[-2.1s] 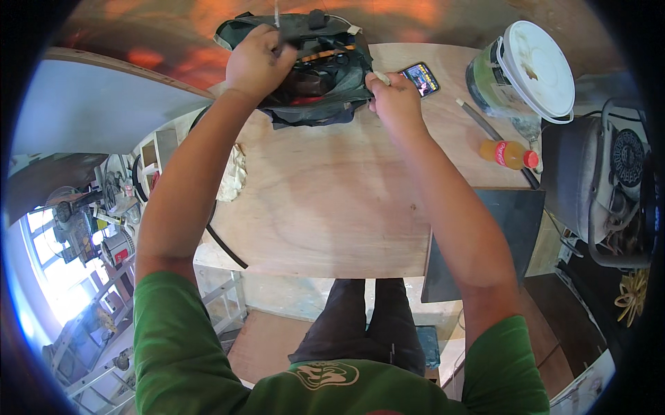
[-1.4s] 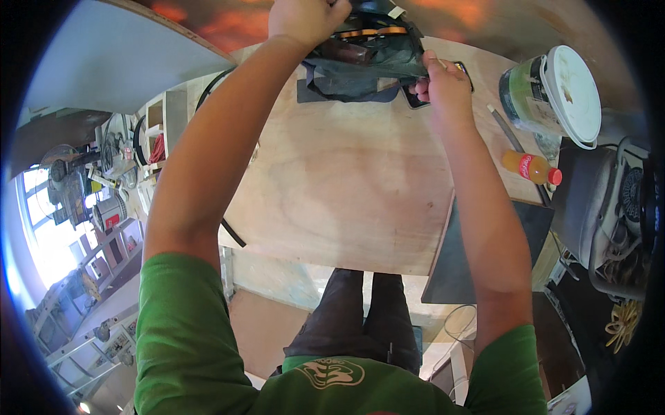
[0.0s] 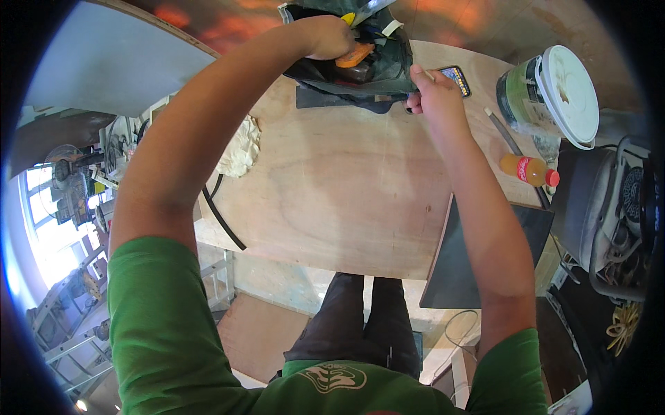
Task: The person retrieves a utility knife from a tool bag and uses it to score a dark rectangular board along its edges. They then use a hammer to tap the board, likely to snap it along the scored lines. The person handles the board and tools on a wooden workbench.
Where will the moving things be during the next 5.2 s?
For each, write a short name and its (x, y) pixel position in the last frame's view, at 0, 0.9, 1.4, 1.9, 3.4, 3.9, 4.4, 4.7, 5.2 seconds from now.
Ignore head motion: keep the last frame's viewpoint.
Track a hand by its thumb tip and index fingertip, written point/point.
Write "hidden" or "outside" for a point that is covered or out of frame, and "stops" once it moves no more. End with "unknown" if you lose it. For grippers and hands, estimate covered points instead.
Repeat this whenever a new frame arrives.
dark green tool bag: (351, 57) (360, 61) (359, 60) (364, 49) (364, 60) (358, 61) (358, 62) (352, 62) (348, 60)
left hand: (347, 51)/(343, 49) (350, 54)/(352, 52) (374, 62)/(372, 56) (384, 67)/(380, 58) (380, 32)/(374, 29) (380, 37)/(370, 33) (379, 48)/(388, 36) (357, 47)/(366, 33) (326, 35)/(338, 14)
right hand: (411, 65)/(407, 81) (411, 67)/(404, 80) (408, 57)/(402, 72) (410, 60)/(404, 75) (412, 63)/(411, 62) (401, 57)/(406, 54) (406, 57)/(407, 56) (403, 68)/(404, 66) (376, 66)/(376, 48)

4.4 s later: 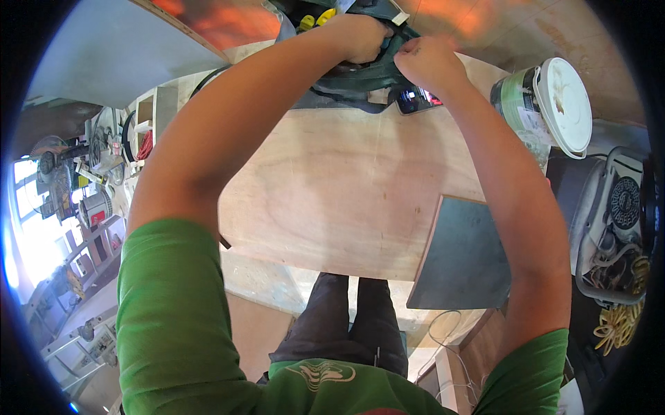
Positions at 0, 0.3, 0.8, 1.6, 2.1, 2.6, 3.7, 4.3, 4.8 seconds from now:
dark green tool bag: (353, 60) (347, 60) (344, 57) (348, 61) (334, 57) (342, 60) (334, 64) (330, 60) (337, 65)
blue-handled claw hammer: hidden hidden hidden hidden hidden (336, 45) (325, 55) (321, 51) (329, 65)
left hand: (375, 46)/(385, 35) (355, 45)/(364, 31) (326, 30)/(339, 9) (298, 65)/(288, 37) (284, 63)/(278, 21) (288, 71)/(305, 34) (289, 78)/(292, 54) (291, 88)/(294, 75) (298, 81)/(295, 61)
right hand: (404, 58)/(403, 56) (400, 68)/(399, 67) (374, 65)/(374, 47) (345, 77)/(356, 69) (335, 59)/(347, 44) (362, 57)/(368, 48) (357, 76)/(361, 69) (330, 52)/(326, 62) (360, 66)/(343, 81)

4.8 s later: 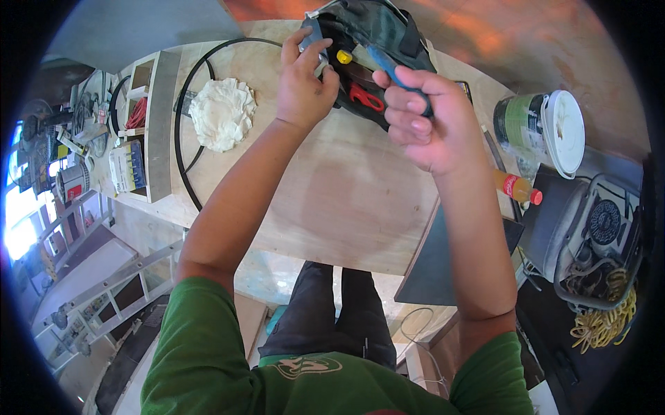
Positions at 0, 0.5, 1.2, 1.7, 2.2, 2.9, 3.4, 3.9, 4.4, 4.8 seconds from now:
dark green tool bag: (369, 57) (368, 56) (372, 62) (372, 63) (374, 55) (373, 70) (367, 68) (377, 72) stops
blue-handled claw hammer: (376, 57) (407, 173) (362, 220) stops
long flat metal blade: (426, 129) (426, 129) (426, 129) (426, 129) (429, 110) (400, 137) stops
left hand: (326, 66)/(328, 44) (307, 58)/(298, 36) (311, 61)/(307, 42) (314, 49)/(306, 28) (378, 83)/(401, 72) (373, 36)/(384, 30) (387, 72)/(397, 65) (378, 74)/(380, 72) (384, 72)/(385, 66) (372, 69)/(386, 59)
right hand: (409, 66)/(389, 76) (435, 247)/(427, 247) (377, 255)/(386, 254) (415, 63)/(411, 46) (441, 37)/(443, 36) (447, 49)/(450, 50) (446, 46)/(449, 46) (454, 55)/(457, 52) stops

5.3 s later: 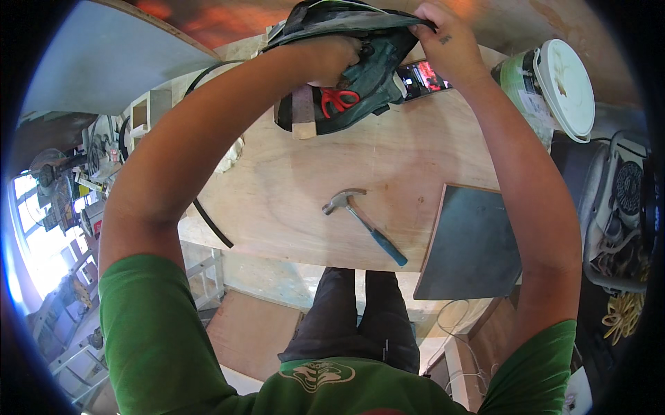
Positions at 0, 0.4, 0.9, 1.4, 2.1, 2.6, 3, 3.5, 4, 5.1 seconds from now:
dark green tool bag: (343, 62) (333, 54) (334, 53) (329, 52) (332, 54) (332, 53) (334, 58) (335, 58) (332, 58) (341, 54)
left hand: (332, 77)/(349, 65) (373, 94)/(368, 94) (375, 85)/(365, 58) (380, 72)/(368, 59) (374, 72)/(364, 43) (379, 76)/(364, 48) (363, 73)/(357, 46) (364, 74)/(355, 62) (358, 81)/(359, 55) unknown
right hand: (422, 28)/(420, 25) (408, 30)/(411, 21) (407, 32)/(411, 25) (402, 28)/(406, 24) (402, 33)/(408, 27) (405, 35)/(411, 28) (404, 36)/(409, 31) (405, 33)/(409, 26) (405, 37)/(407, 29) (405, 53)/(404, 51)

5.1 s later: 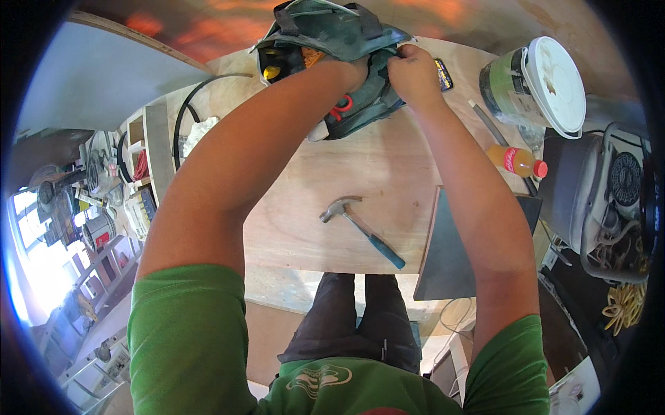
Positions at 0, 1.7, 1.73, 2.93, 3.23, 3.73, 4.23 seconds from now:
dark green tool bag: (330, 64) (328, 61) (328, 62) (314, 71) (301, 73) (306, 82) (315, 76)
right hand: (393, 60)/(393, 57) (361, 77)/(364, 82) (361, 77)/(364, 82) (363, 77)/(371, 76) (355, 82)/(365, 79) (349, 91)/(346, 74) (357, 69)/(364, 65)

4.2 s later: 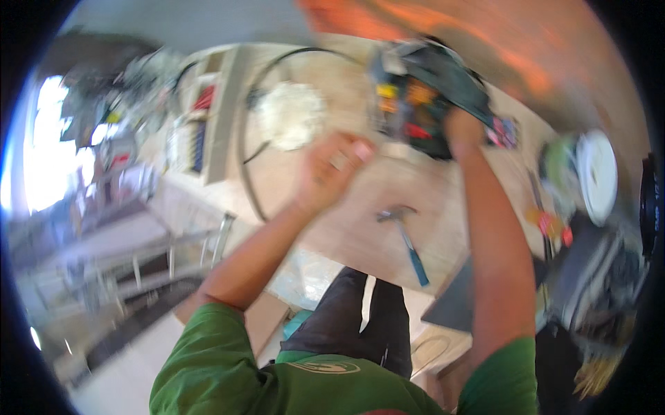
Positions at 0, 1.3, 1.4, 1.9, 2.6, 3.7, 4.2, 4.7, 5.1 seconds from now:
yellow and gray utility knife: hidden hidden hidden (490, 100) (460, 229) (424, 388) outside outside outside
left hand: (369, 152)/(363, 158) (331, 288)/(328, 293) (331, 288)/(328, 292) (336, 289)/(332, 293) (359, 288)/(353, 297) (427, 384)/(419, 373) outside outside outside
right hand: (454, 105)/(458, 104) (480, 97)/(482, 93) (474, 98)/(477, 95) (485, 102)/(489, 97) (472, 269)/(465, 259) (434, 386)/(423, 381) outside outside outside

